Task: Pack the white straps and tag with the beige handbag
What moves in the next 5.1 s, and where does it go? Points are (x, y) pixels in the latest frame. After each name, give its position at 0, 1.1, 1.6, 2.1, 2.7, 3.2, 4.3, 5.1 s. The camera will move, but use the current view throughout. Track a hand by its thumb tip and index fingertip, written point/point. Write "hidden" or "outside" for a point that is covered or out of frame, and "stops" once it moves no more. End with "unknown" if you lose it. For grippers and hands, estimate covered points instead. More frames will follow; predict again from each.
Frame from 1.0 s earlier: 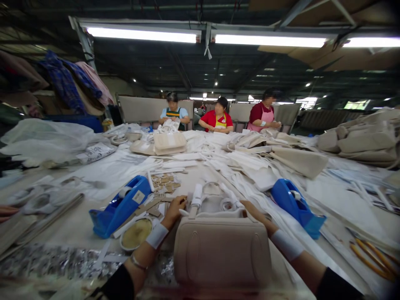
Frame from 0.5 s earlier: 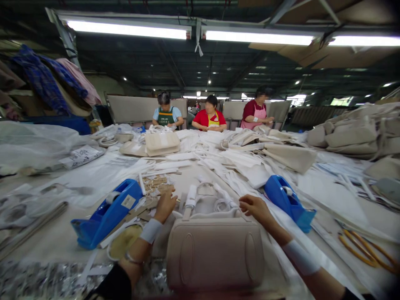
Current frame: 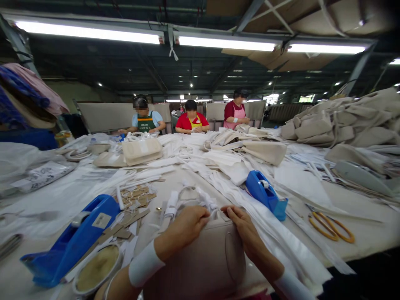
beige handbag: (199, 258) (222, 217) (217, 223) (211, 229) (201, 255) (203, 258) (194, 257) (201, 235)
right hand: (227, 209)/(222, 211) (221, 214)/(219, 207) unknown

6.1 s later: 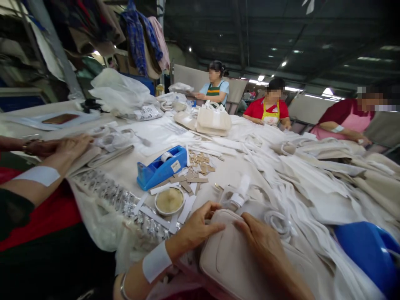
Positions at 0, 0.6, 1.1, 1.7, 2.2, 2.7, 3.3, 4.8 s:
beige handbag: (247, 258) (235, 241) (234, 237) (241, 246) (246, 250) (253, 255) stops
left hand: (224, 223)/(221, 209) (224, 229)/(221, 225) (215, 216)/(222, 220) (221, 218)/(217, 211) unknown
right hand: (237, 220)/(241, 230) (241, 224)/(242, 230) (236, 224)/(239, 229) (230, 221)/(237, 218) unknown

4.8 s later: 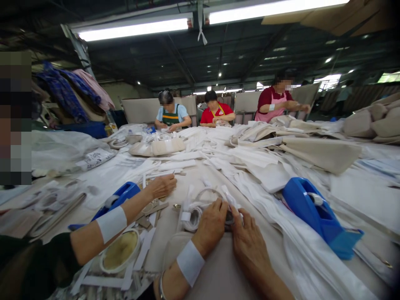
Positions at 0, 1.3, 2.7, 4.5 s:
left hand: (225, 212)/(230, 210) (214, 244)/(220, 241) (210, 192)/(214, 191) unknown
right hand: (238, 226)/(233, 206) (212, 187)/(205, 175) (215, 188)/(214, 170) (217, 214)/(207, 205)

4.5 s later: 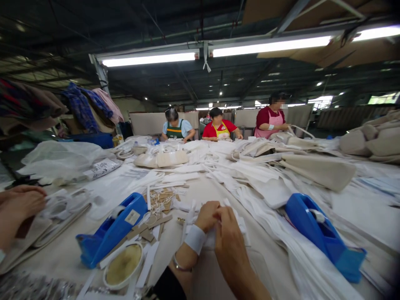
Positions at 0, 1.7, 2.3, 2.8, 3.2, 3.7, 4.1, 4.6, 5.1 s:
translucent white wrapping strip: hidden hidden hidden hidden hidden hidden (237, 187) (250, 225) (272, 267)
right hand: (222, 227)/(212, 218) (169, 226)/(157, 226) (123, 247)/(127, 245) (211, 181)/(209, 180) (239, 183)/(238, 185) (241, 182)/(239, 182) (232, 178)/(231, 182) (259, 249)/(250, 238) outside

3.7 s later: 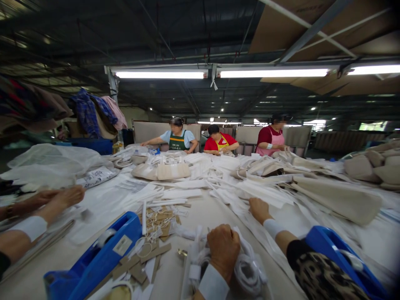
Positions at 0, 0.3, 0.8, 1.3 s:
translucent white wrapping strip: hidden (251, 212) (281, 274) outside
left hand: (230, 232)/(231, 236) (238, 223)/(241, 227) (238, 221)/(238, 221) (261, 244)/(260, 241)
right hand: (252, 205)/(250, 204) (244, 201)/(242, 205) outside/(284, 296) unknown

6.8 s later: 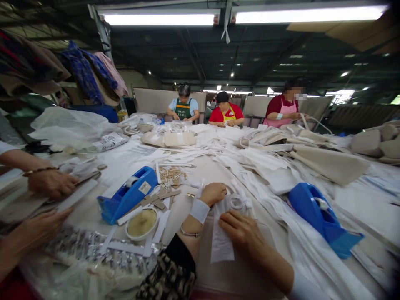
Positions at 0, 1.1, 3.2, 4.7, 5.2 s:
translucent white wrapping strip: (222, 229) (226, 238) (225, 256) (227, 228) (227, 221)
left hand: (226, 193)/(226, 196) (228, 236)/(241, 235) unknown
right hand: (224, 226)/(220, 229) (221, 291)/(220, 251) (231, 231)/(231, 232) (357, 211)/(354, 210) (347, 209)/(347, 202)

